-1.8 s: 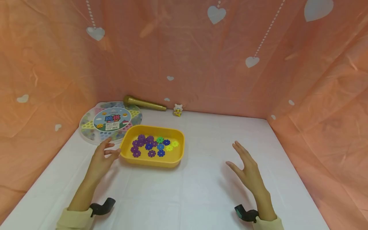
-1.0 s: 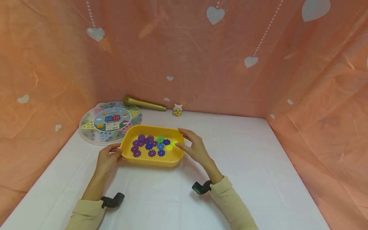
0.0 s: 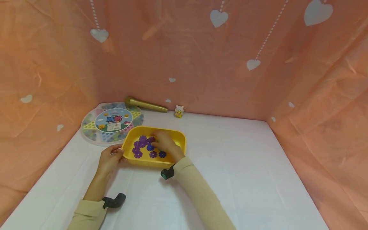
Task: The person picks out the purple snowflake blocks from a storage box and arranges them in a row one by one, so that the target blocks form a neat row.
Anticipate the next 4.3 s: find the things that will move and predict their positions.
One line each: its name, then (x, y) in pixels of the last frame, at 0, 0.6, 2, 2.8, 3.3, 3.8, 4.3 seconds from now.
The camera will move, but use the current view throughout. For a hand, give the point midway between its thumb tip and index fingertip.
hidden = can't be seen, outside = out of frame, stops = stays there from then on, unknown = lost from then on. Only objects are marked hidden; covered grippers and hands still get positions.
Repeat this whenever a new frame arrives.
purple snowflake block: (152, 140) (152, 141) (191, 143) (191, 145) stops
right hand: (148, 138) (149, 144) (187, 144) (187, 145) (174, 130) (151, 131) (144, 144)

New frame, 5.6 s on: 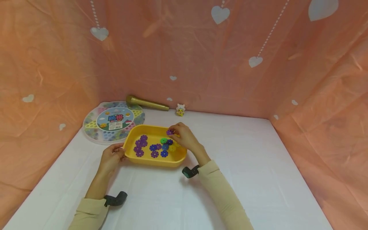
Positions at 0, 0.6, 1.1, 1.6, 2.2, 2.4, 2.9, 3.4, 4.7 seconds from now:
purple snowflake block: (171, 132) (206, 141) (200, 144) stops
purple snowflake block: (137, 149) (137, 149) (137, 149) (137, 149) (137, 149) (137, 149) (137, 149) (138, 150) (208, 136)
right hand: (167, 133) (203, 141) (197, 145) (188, 134) (156, 129) (148, 133) (131, 151) (133, 154) (203, 136)

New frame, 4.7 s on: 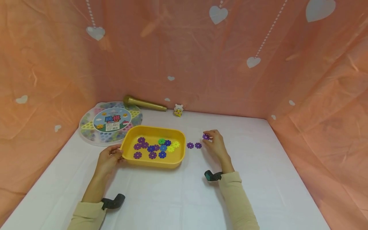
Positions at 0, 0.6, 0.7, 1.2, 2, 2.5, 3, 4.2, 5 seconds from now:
purple snowflake block: (206, 137) (208, 145) stops
purple snowflake block: (145, 145) (145, 145) (145, 145) (145, 145) (145, 145) (144, 145) (153, 138) (214, 147) hidden
right hand: (201, 136) (205, 146) (203, 146) (201, 142) (147, 142) (140, 148) (149, 139) (211, 147) (188, 133)

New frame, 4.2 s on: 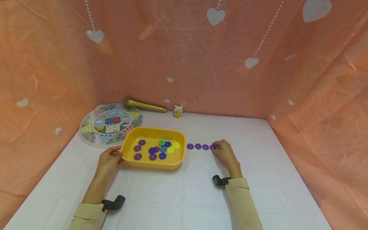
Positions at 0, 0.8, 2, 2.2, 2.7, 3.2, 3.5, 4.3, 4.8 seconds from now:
purple snowflake block: (137, 157) (137, 157) (137, 157) (138, 157) (140, 157) (139, 152) (145, 145) (218, 143) (219, 148)
right hand: (211, 147) (187, 134) (133, 158) (133, 159) (134, 159) (133, 154) (142, 145) (215, 143) (218, 148)

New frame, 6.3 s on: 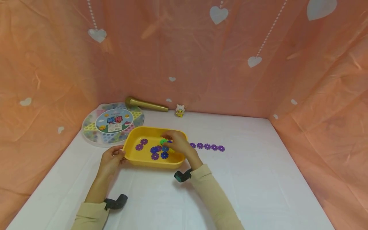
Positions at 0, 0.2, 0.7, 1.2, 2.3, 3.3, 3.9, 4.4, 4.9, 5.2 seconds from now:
purple snowflake block: (158, 148) (158, 148) (159, 147) (159, 147) (229, 145) (229, 147) stops
right hand: (160, 140) (155, 144) (154, 150) (155, 148) (226, 145) (226, 148) (197, 133) (165, 135) (163, 141) (162, 143)

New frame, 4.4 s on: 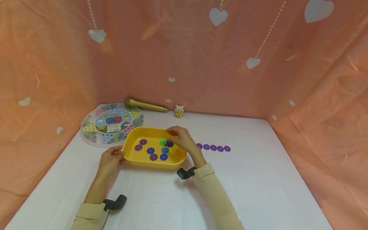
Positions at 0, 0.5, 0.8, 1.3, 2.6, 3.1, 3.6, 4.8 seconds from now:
purple snowflake block: (169, 144) (169, 144) (167, 142) (167, 141) (237, 146) (235, 149) stops
right hand: (165, 135) (162, 141) (161, 143) (160, 142) (235, 145) (233, 148) (233, 148) (159, 141)

